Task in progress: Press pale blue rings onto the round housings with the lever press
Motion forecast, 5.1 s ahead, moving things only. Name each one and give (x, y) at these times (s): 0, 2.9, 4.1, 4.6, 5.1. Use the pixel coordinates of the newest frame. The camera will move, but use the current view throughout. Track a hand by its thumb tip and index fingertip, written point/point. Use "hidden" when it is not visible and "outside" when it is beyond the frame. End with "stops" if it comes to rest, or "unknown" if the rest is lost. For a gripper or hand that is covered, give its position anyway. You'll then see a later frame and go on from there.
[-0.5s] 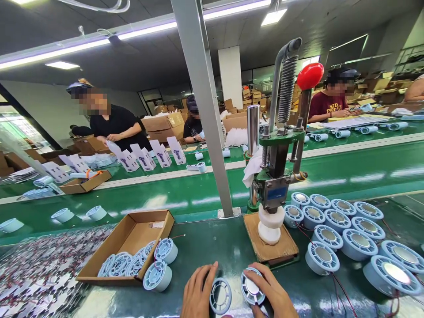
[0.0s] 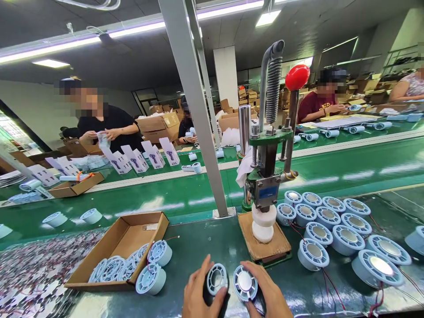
round pale blue housing with wires: (244, 284) (262, 239) hidden hidden hidden
left hand: (220, 288)/(211, 257) (155, 285)/(160, 263) (183, 255)/(184, 234) (183, 258)/(183, 237) (177, 245)/(176, 225)
right hand: (256, 305)/(241, 267) (275, 228)/(289, 202) unknown

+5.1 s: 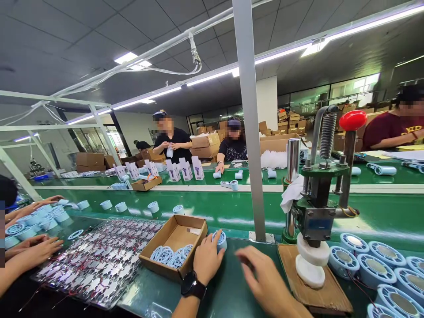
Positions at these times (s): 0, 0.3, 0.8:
round pale blue housing: (220, 240) (216, 246) (224, 250)
left hand: (220, 249)/(220, 229) (212, 255)/(215, 237) (224, 261)/(216, 237)

